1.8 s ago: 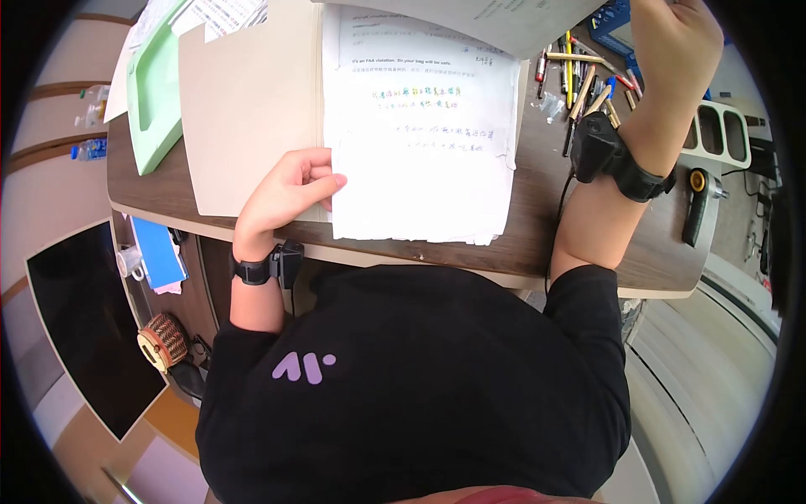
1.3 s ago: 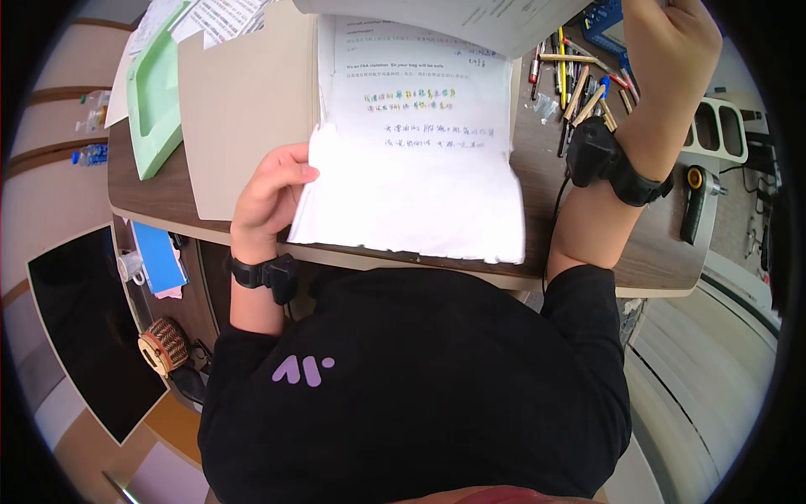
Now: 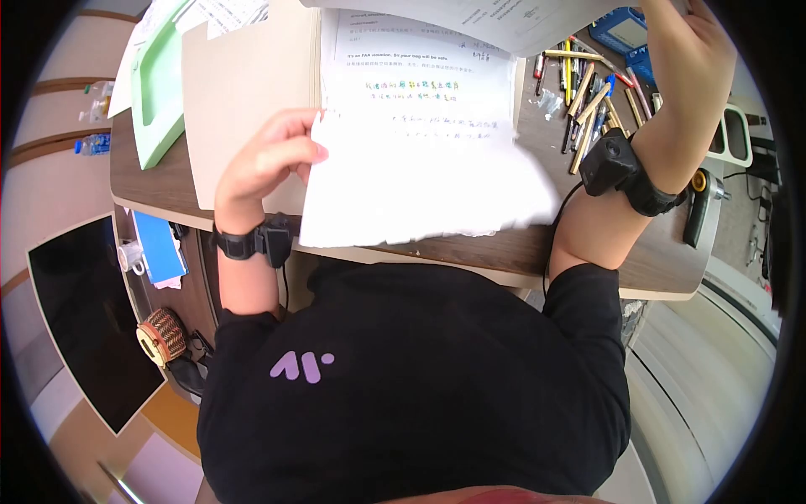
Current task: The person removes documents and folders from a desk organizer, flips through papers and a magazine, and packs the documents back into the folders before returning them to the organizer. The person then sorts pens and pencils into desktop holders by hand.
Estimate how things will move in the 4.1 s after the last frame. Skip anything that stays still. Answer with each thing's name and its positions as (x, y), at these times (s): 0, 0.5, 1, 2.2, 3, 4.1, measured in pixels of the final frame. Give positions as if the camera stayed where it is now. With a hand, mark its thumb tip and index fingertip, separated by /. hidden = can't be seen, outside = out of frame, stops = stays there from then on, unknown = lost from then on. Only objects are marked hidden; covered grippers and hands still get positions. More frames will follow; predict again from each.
left hand: (324, 148)/(346, 135) (354, 175)/(342, 188) (357, 176)/(345, 187) (351, 174)/(344, 188) (337, 173)/(343, 186) (343, 178)/(346, 183)

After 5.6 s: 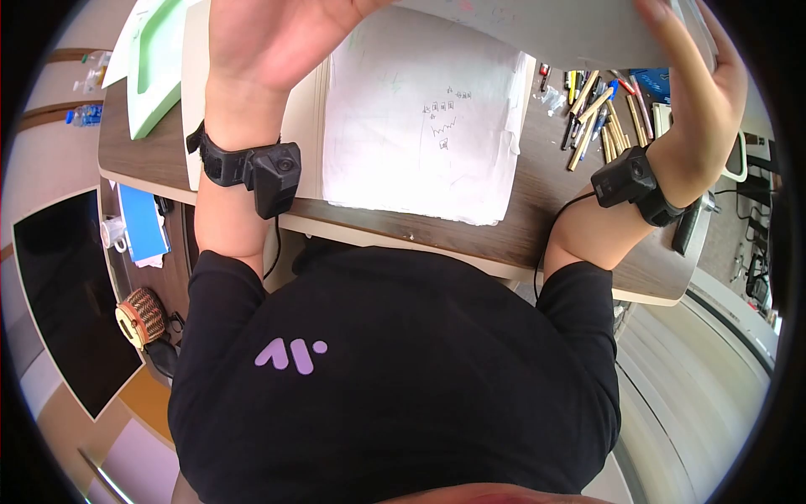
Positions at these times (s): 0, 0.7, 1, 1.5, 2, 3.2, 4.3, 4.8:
clipped handwritten sheets: (426, 107) (429, 115) (428, 117) (428, 117) (436, 115) (451, 51) (477, 58) (480, 68)
left hand: outside (380, 196)/(383, 171) (379, 192)/(382, 175) (377, 193)/(379, 188) (368, 108)/(381, 98) (333, 133)/(321, 110) outside outside

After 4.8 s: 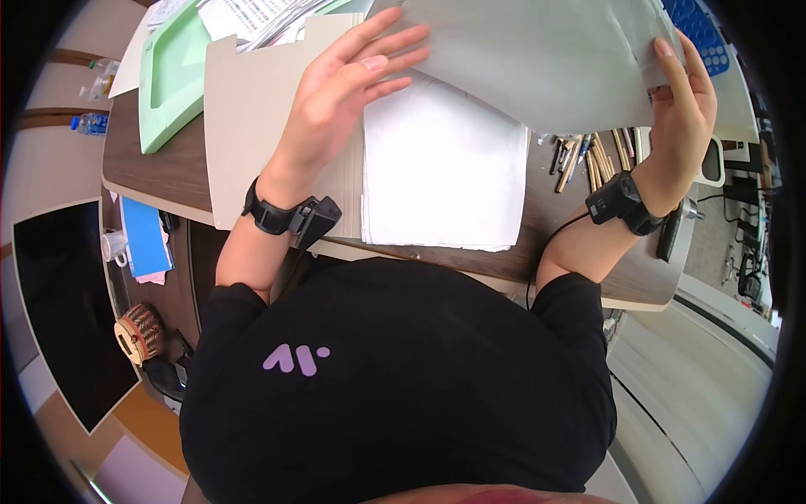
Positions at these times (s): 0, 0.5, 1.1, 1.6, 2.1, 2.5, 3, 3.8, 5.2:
dark gray clipboard folder with beige lining: (350, 157) (350, 130) (368, 133) (485, 163) hidden hidden hidden (703, 60) (703, 60)
clipped handwritten sheets: (479, 101) (448, 141) (448, 141) hidden hidden hidden hidden hidden hidden
thick stack of printed papers: (258, 18) (258, 18) (258, 18) (258, 18) (258, 18) (258, 18) (258, 18) (258, 18) (247, 6)
left hand: (373, 49)/(406, 18) (215, 135)/(210, 118) (97, 208)/(188, 136) (414, 264)/(437, 229) (341, 129)/(351, 134) (321, 117)/(337, 123) (311, 110)/(330, 117) (278, 104)/(294, 100) (188, 45)/(199, 44)
right hand: (666, 52)/(666, 31) (569, 243)/(543, 201) (536, 163)/(545, 144) (536, 164)/(533, 142) unknown

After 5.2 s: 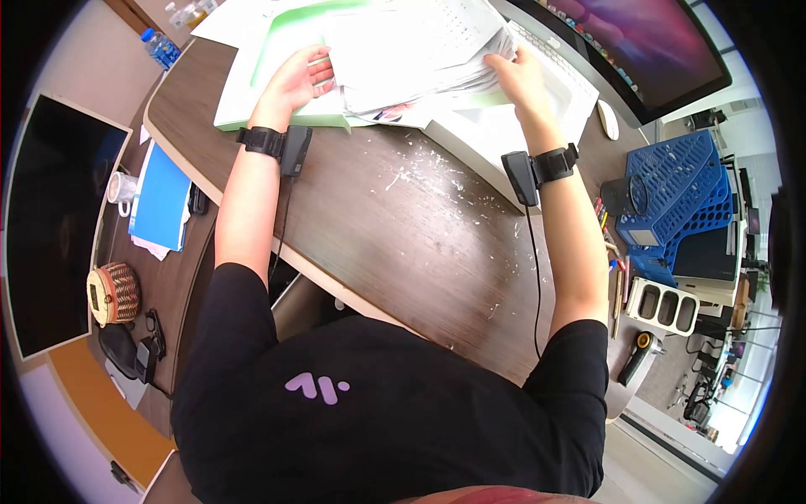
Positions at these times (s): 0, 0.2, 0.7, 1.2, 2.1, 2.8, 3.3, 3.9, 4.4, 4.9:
thick stack of printed papers: (413, 57) (408, 60) (372, 64) (305, 73) (351, 77) (358, 74) (391, 74) (378, 77) (402, 81) (434, 80)
left hand: (325, 46)/(331, 52) (318, 58)/(323, 61) (291, 76)/(302, 71) (279, 73)/(294, 67) (297, 79)/(299, 72) (319, 82)/(275, 52) (358, 88)/(386, 62) (360, 47)/(333, 48) (373, 59)/(368, 61) (398, 55)/(396, 46)
right hand: (489, 57)/(493, 43) (487, 54)/(492, 35) (450, 85)/(452, 50) (415, 132)/(402, 80) (480, 92)/(489, 66) (461, 134)/(461, 124) (464, 135)/(464, 125) (466, 130)/(492, 96) (483, 125)/(497, 95) (535, 108)/(521, 92)

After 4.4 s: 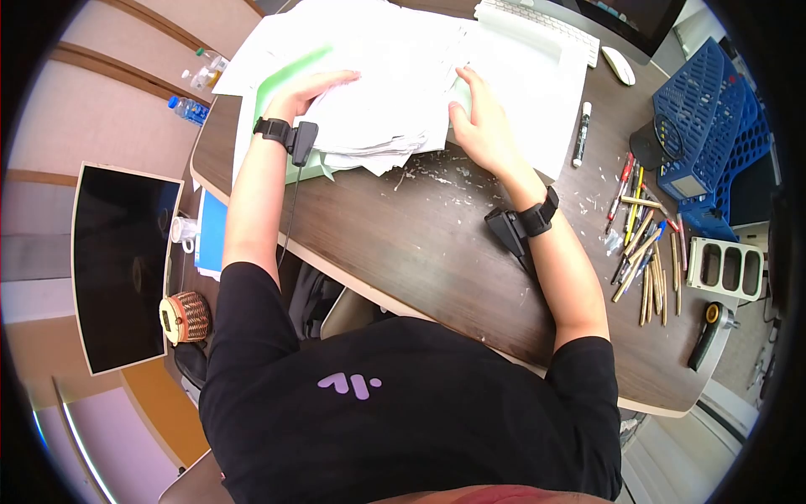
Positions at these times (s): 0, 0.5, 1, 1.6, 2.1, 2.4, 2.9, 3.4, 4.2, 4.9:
thick stack of printed papers: (388, 88) (409, 79) (450, 96) (535, 186) (529, 194) (520, 210) (529, 204) (523, 207) (472, 195) (259, 203)
light green file box: (271, 101) (271, 101) (271, 101) (271, 101) (271, 101) (271, 101) (271, 101) (271, 101) (271, 101) (340, 94)
left hand: (353, 77)/(356, 80) (356, 70)/(360, 61) (380, 119)/(379, 83) (459, 197)/(451, 140) (429, 217)/(412, 139) (443, 226)/(445, 183) (454, 229)/(447, 183) (447, 230)/(442, 189) (427, 250)/(422, 218) (251, 237)/(263, 219)
right hand: (455, 105)/(463, 71) (496, 70)/(489, 60) (515, 98)/(518, 63) (572, 241)/(595, 200) (578, 242)/(601, 202) (561, 265)/(582, 220) (581, 248)/(600, 218) (562, 244)/(578, 222) (530, 244)/(543, 215) (441, 72)/(462, 47)

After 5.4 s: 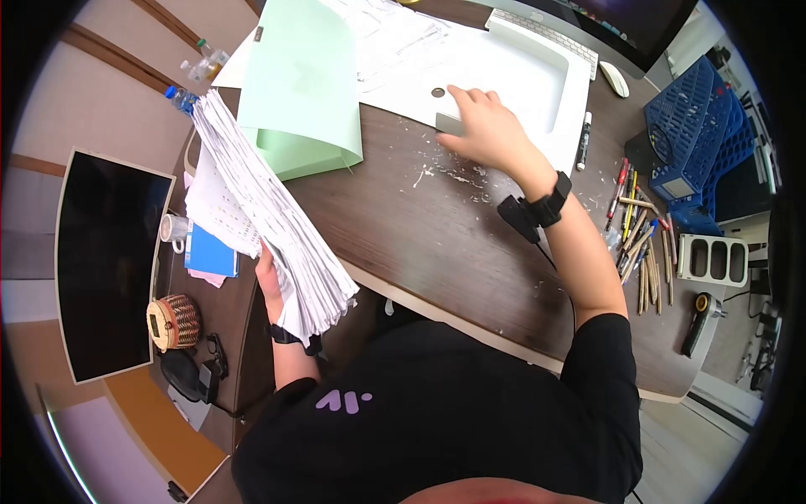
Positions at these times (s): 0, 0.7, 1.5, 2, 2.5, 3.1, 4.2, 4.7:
thick stack of printed papers: (267, 217) (304, 203) (287, 205) hidden hidden (484, 192) (481, 216) (488, 219)
light green file box: (302, 94) (386, 112) (489, 130) hidden hidden (605, 298) (612, 262) (577, 252)
left hand: (258, 246)/(283, 224) (287, 228)/(311, 208) (270, 230)/(294, 207) unknown
right hand: (449, 128)/(454, 92) (506, 141)/(510, 121) (668, 108)/(653, 81) unknown

